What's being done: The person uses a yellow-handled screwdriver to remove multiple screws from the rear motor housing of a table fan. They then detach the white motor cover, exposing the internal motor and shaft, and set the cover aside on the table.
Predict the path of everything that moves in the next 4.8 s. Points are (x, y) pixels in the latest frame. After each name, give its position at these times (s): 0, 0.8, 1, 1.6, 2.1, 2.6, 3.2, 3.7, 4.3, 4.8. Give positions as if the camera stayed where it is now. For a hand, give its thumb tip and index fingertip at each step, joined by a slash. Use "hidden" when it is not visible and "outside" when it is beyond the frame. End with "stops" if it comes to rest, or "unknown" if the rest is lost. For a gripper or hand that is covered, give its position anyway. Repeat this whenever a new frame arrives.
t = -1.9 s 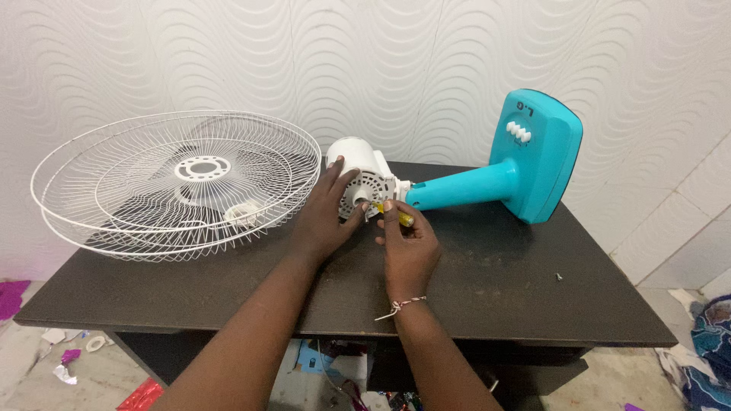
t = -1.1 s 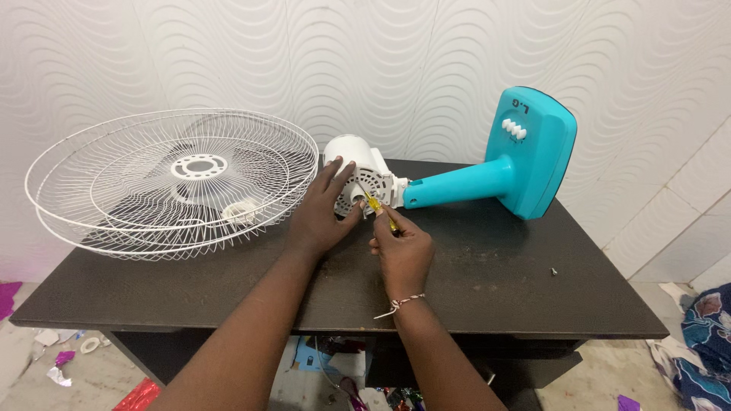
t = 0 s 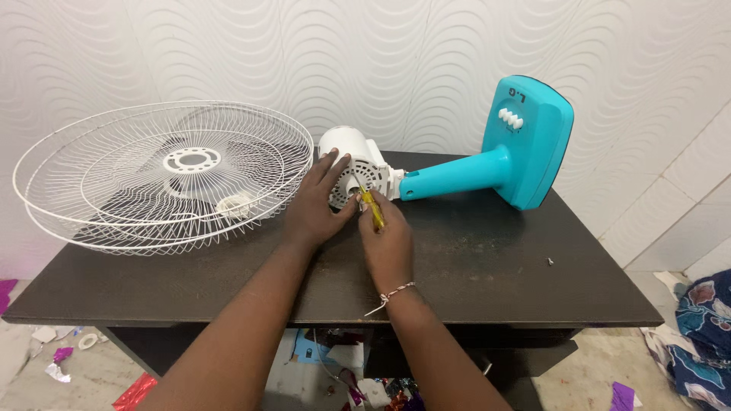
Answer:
left hand: (357, 197)/(348, 154) (357, 201)/(347, 156) (359, 199)/(350, 153) (359, 200)/(350, 155) (356, 197)/(351, 170) (353, 197)/(345, 167) (349, 195)/(353, 173) (348, 193)/(345, 163) (348, 194)/(351, 175) (357, 179)/(347, 174)
right hand: (365, 206)/(372, 189) (371, 206)/(372, 189) (373, 205)/(374, 191) (366, 206)/(377, 195) (358, 207)/(358, 197) (367, 216)/(359, 200) (370, 199)/(376, 192) (363, 211)/(367, 197) stops

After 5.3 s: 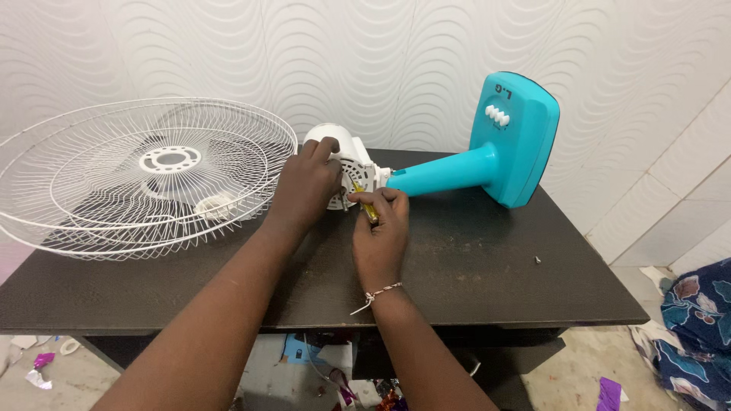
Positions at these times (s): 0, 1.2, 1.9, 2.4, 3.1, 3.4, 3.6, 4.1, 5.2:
yellow-handled screwdriver: (363, 198) (362, 198) (403, 205) (431, 208) (561, 243) (559, 243) (566, 243) (559, 252) (360, 206)
small metal screw: hidden hidden hidden (408, 197) (488, 238) (519, 254) (539, 264) stops
left hand: (333, 175)/(330, 170) (340, 180)/(331, 169) (372, 186)/(368, 172) (401, 193)/(403, 186) (428, 226)/(426, 222) (424, 226)/(424, 221) (394, 222)/(396, 214) (348, 198)/(323, 154) (343, 214)/(347, 163)
right hand: (360, 212)/(352, 198) (359, 210)/(352, 197) (391, 206)/(393, 196) (404, 202)/(413, 195) (535, 248)/(544, 255) (536, 241)/(547, 262) (546, 236)/(556, 256) (546, 243)/(559, 247) (364, 212)/(356, 212)

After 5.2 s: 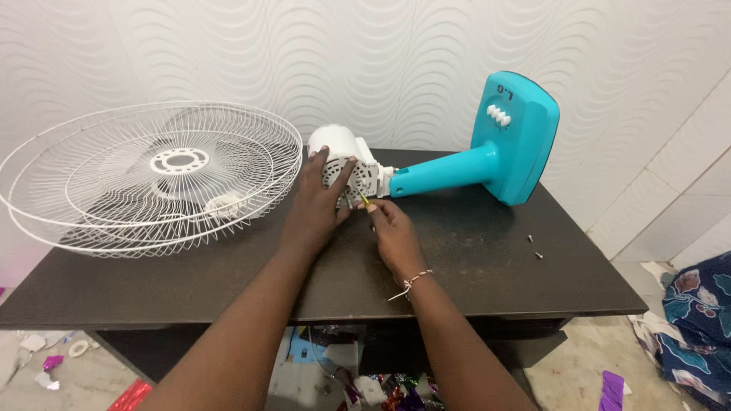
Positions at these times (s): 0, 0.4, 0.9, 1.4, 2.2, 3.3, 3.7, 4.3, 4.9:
yellow-handled screwdriver: (367, 203) (370, 204) (371, 205) (365, 206) (368, 207) (375, 216) (373, 207) stops
left hand: (351, 211)/(354, 162) (359, 207)/(352, 160) (352, 210)/(346, 153) (351, 206)/(358, 167) (353, 205)/(350, 183) stops

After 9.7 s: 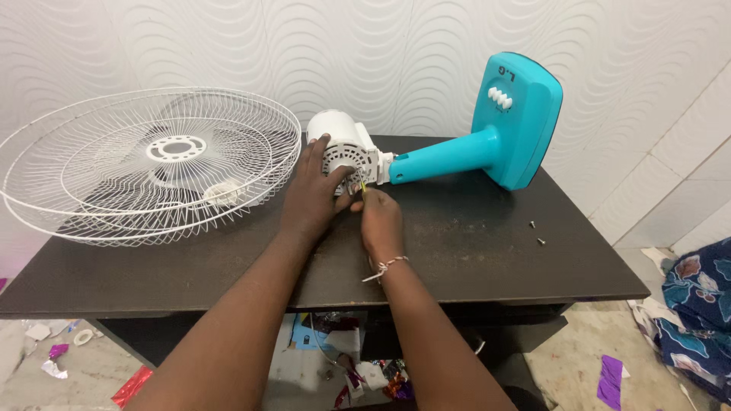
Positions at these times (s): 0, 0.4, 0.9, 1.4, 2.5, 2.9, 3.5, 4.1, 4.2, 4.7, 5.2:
right hand: (366, 193)/(363, 196) (359, 201)/(359, 188) (360, 196)/(354, 191) (368, 197)/(365, 190) (359, 197)/(355, 188) (360, 192)/(357, 182) (376, 190)/(366, 195) (373, 195)/(373, 188) (376, 196)/(373, 183) (366, 192)/(359, 193) (372, 194)/(373, 194)

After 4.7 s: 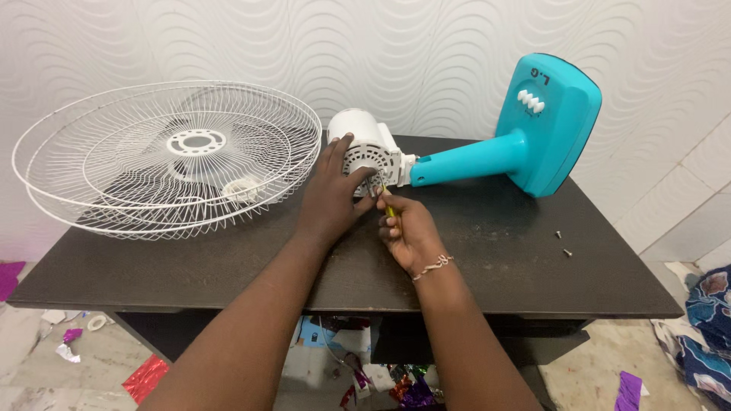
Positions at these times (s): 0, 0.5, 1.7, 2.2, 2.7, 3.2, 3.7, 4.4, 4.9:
yellow-handled screwdriver: (387, 204) (395, 195) (393, 190) (392, 197) (389, 195) (390, 195) (389, 195) (388, 197) (385, 191)
left hand: (375, 198)/(371, 176) (372, 196)/(372, 173) (370, 198)/(372, 171) (369, 200)/(366, 160) (369, 199)/(366, 164) (371, 200)/(365, 169) stops
right hand: (385, 193)/(378, 194) (391, 196)/(392, 196) (393, 196)/(388, 189) (400, 199)/(386, 191) (395, 199)/(382, 190) (385, 206)/(388, 191) (394, 198)/(389, 200) (383, 203)/(391, 198) (380, 193)/(381, 201)

